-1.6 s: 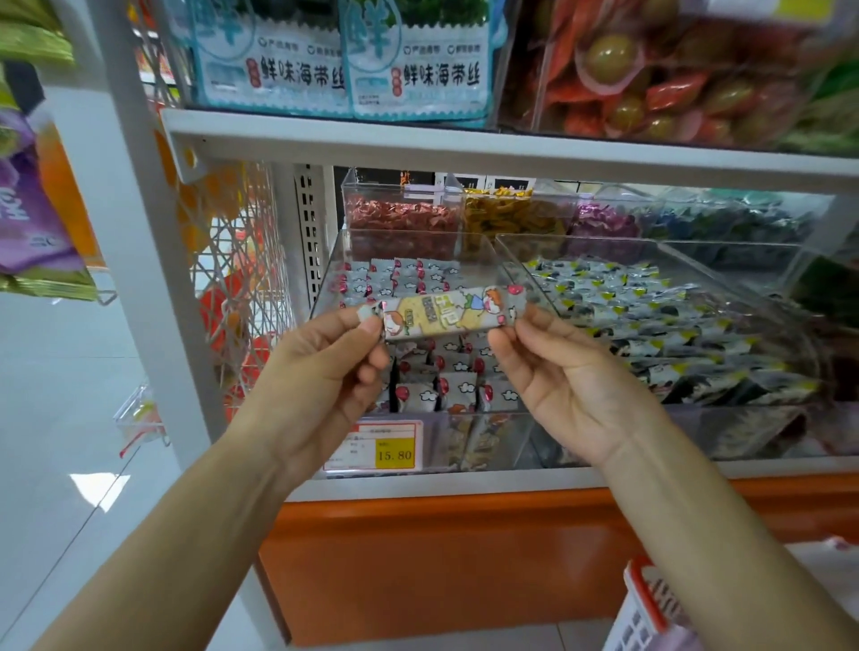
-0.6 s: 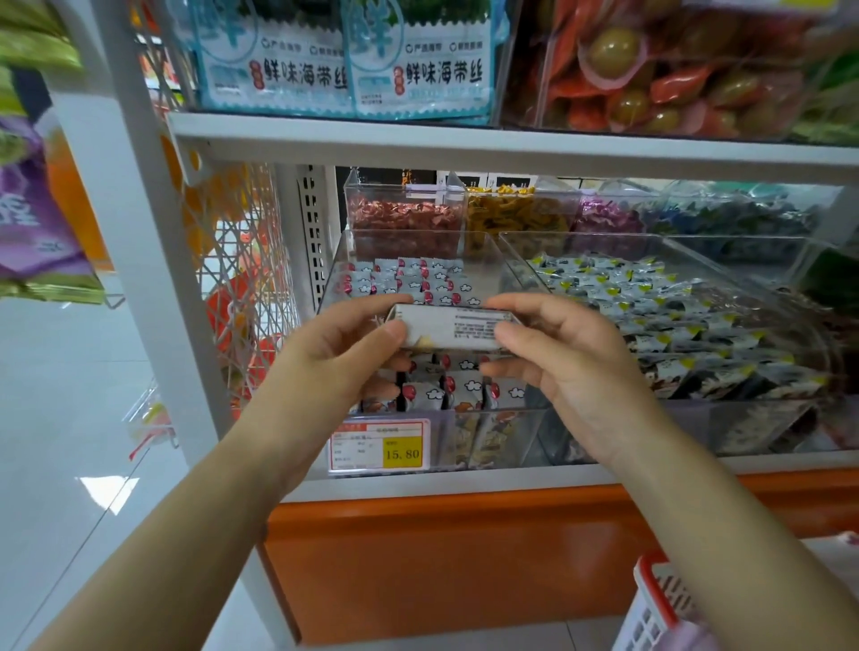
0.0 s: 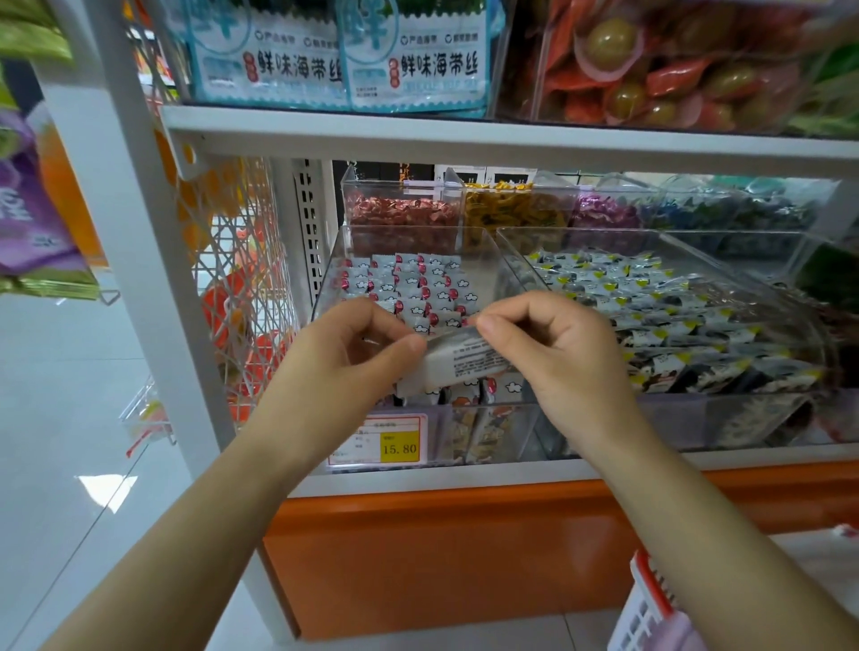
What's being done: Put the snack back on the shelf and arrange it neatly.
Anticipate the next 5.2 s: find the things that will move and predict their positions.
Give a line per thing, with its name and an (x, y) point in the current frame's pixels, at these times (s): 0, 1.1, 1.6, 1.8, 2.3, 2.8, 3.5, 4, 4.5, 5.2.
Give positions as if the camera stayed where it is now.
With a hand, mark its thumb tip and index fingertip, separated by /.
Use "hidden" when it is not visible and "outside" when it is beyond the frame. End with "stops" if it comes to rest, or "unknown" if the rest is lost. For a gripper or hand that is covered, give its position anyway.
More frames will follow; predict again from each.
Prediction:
white and yellow cartoon snack bar: (450, 361) (450, 371) (438, 318) (472, 313) (402, 331) hidden hidden hidden hidden hidden
white and yellow cartoon snack bar: hidden hidden hidden hidden hidden hidden (419, 298) (432, 316) (447, 316) (452, 347)
left hand: (424, 335)/(417, 343) (416, 361)/(427, 341) (360, 298)/(378, 292) (381, 355)/(383, 329) (371, 392)/(371, 380) (342, 365)/(346, 355) (346, 324)/(345, 297) (361, 310)/(373, 324) (383, 333)/(385, 313) (409, 340)/(417, 321)
right hand: (477, 317)/(469, 325) (480, 339)/(480, 361) (472, 311)/(467, 291) (504, 295)/(505, 286) (384, 310)/(406, 268) (379, 294)/(380, 324) (463, 244)/(457, 255) (497, 326)/(488, 310) (512, 319)/(503, 303) (487, 327)/(478, 322)

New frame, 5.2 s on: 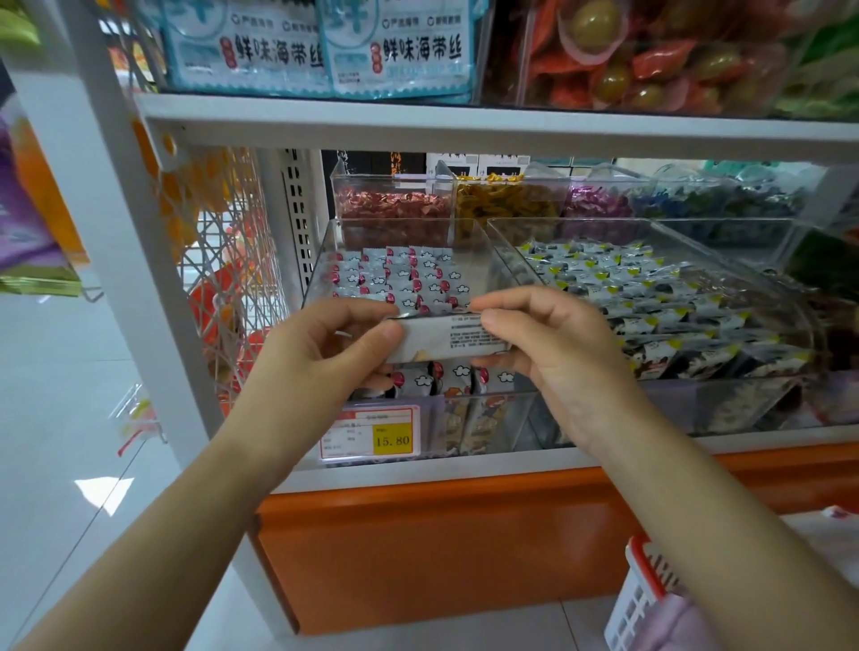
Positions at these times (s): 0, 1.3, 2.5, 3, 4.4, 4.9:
white and yellow cartoon snack bar: (443, 337) (427, 362) (462, 307) (392, 312) hidden hidden
white and yellow cartoon snack bar: hidden hidden hidden hidden (423, 291) (440, 314)
left hand: (399, 330)/(407, 311) (405, 355)/(404, 333) (388, 350)/(384, 307) (382, 370)/(390, 350) (358, 315)/(346, 261) (372, 311)/(379, 322)
right hand: (478, 316)/(468, 311) (464, 325)/(457, 346) (483, 287)/(499, 276) (373, 287)/(394, 257) (476, 248)/(472, 255) (512, 303)/(496, 302)

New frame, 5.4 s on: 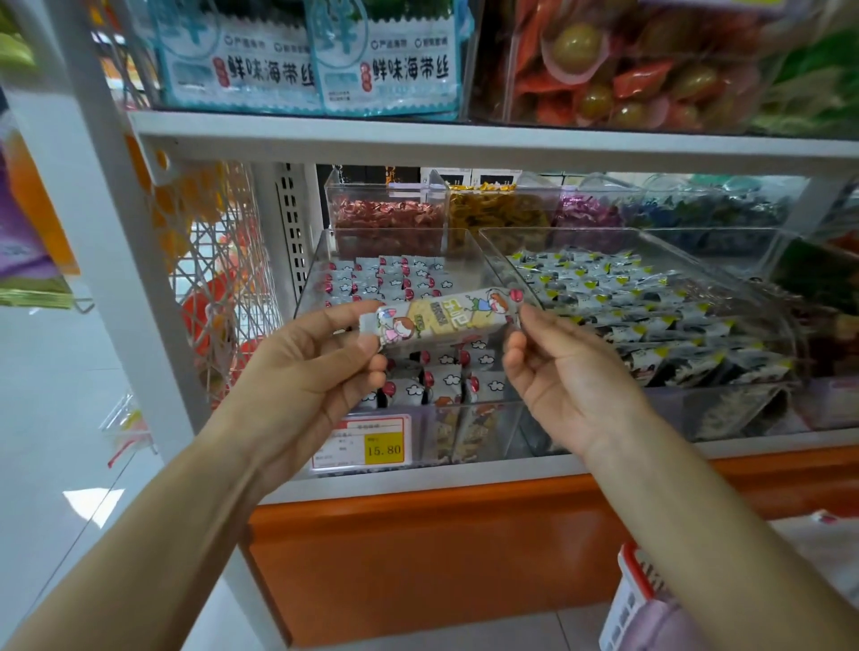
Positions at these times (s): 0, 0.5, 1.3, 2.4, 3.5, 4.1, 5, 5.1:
white and yellow cartoon snack bar: (442, 317) (423, 317) (421, 348) (428, 371) (464, 307) (376, 300) hidden hidden
left hand: (375, 346)/(387, 305) (362, 337)/(376, 305) (383, 346)/(389, 311) (400, 363)/(399, 346) (341, 303)/(346, 275) (366, 354)/(366, 334) (348, 349)/(341, 311) (342, 340)/(341, 306)
right hand: (511, 310)/(510, 308) (493, 328)/(490, 303) (464, 330)/(453, 320) (459, 333)/(457, 357) (483, 295)/(503, 273) (349, 308)/(365, 285) (357, 263)/(361, 268) (382, 241)/(382, 245)

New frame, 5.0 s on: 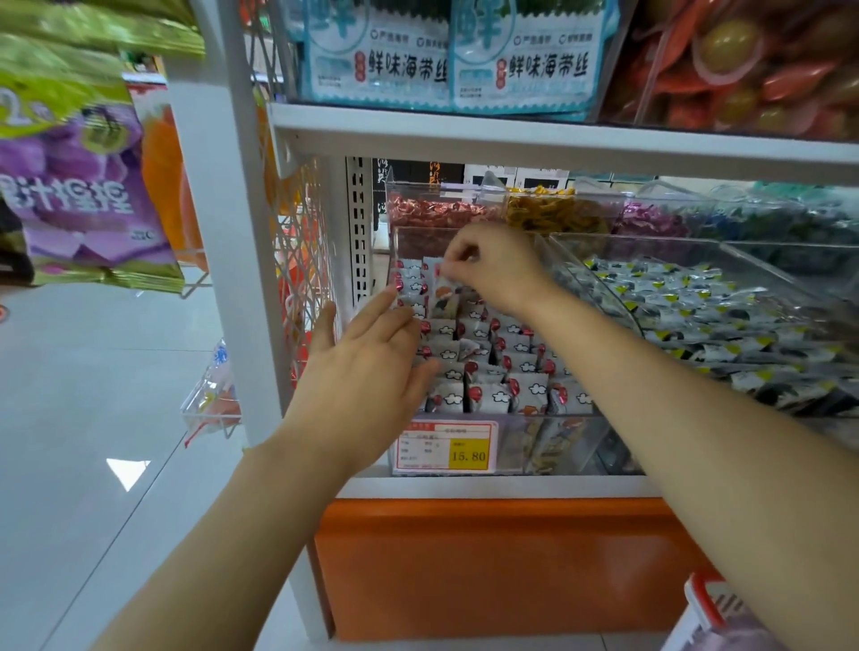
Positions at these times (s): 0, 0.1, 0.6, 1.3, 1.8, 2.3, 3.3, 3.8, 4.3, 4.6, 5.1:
white and yellow cartoon snack bar: (444, 291) (456, 284) (525, 313) (523, 334) (518, 354) (530, 379) (525, 370) (522, 382) (501, 343) (553, 302) (461, 286)
left hand: (439, 351)/(424, 311) (432, 342)/(426, 306) (451, 310)/(475, 334) (450, 314)/(462, 338) (472, 328)/(487, 313) (487, 348)/(508, 351) (498, 329)/(486, 340) (498, 369)/(505, 342) (468, 328)/(477, 330) (451, 295)/(452, 274) (500, 364)/(465, 312)
right hand: (437, 263)/(441, 269) (468, 243)/(469, 247) (597, 299)/(584, 302) (601, 304)/(580, 324) (549, 341)/(539, 328) (558, 331)/(557, 354) (549, 335)/(551, 359) (563, 367)/(541, 376) (560, 341)/(517, 329) (567, 287)/(590, 274) (434, 289)/(451, 262)

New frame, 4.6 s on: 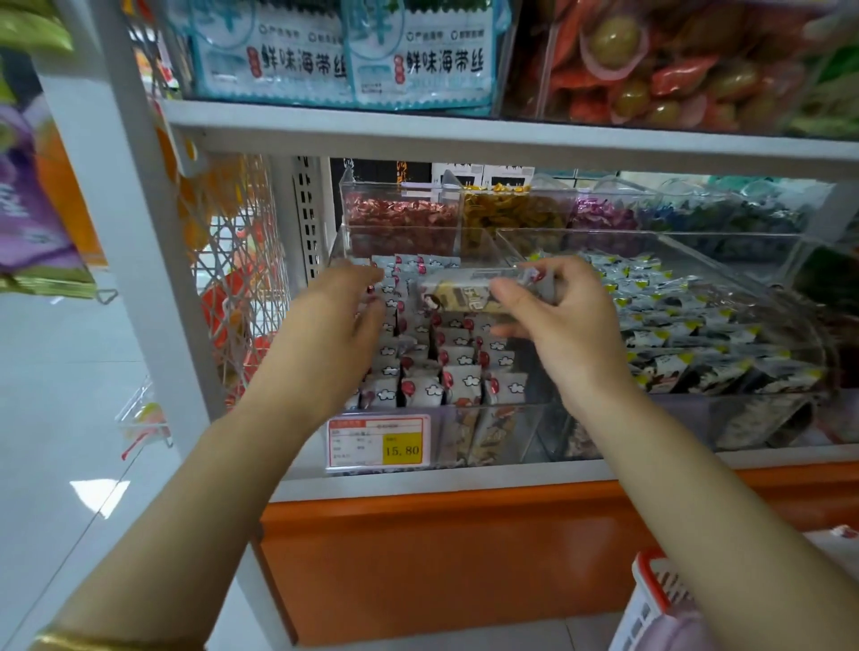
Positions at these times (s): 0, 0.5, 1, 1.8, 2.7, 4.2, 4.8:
white and yellow cartoon snack bar: (481, 294) (400, 282) hidden hidden hidden hidden hidden
white and yellow cartoon snack bar: hidden hidden hidden (436, 303) (480, 306) (464, 351) (450, 371)
left hand: (379, 291)/(383, 270) (424, 357)/(402, 308) (403, 359)/(392, 307) (397, 323)/(380, 272) (421, 343)/(424, 307) (437, 346)/(433, 329) (413, 343)/(411, 364)
right hand: (493, 279)/(515, 266) (372, 287)/(390, 259) (385, 270)/(381, 283) (491, 265)/(482, 265) (543, 313)/(545, 293) (495, 314)/(488, 322) (475, 331)/(466, 336)

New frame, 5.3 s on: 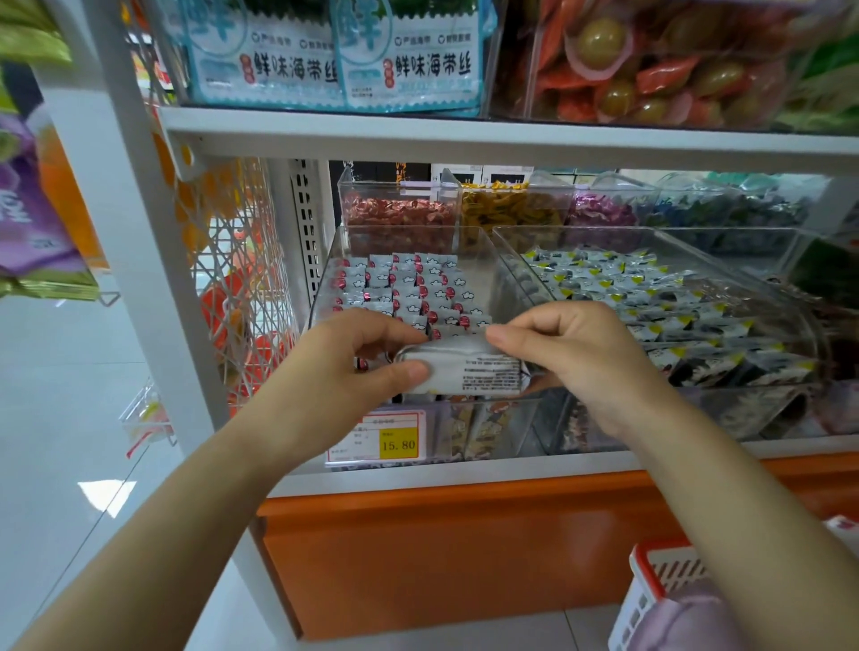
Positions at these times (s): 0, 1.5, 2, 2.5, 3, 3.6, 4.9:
white and yellow cartoon snack bar: (463, 369) (409, 261) (386, 278) hidden hidden hidden hidden
white and yellow cartoon snack bar: hidden hidden hidden hidden (384, 273) (401, 248) (466, 296)
left hand: (429, 360)/(429, 334) (430, 327)/(393, 302) (428, 328)/(391, 294) (427, 332)/(393, 299) (427, 329)/(394, 302) (422, 316)/(396, 297) (415, 330)/(406, 279)
right hand: (481, 334)/(480, 348) (407, 238)/(420, 235) (368, 279)/(375, 264) (370, 276)/(374, 274) (376, 271)/(374, 271) (417, 209)/(421, 217) (529, 300)/(531, 291)

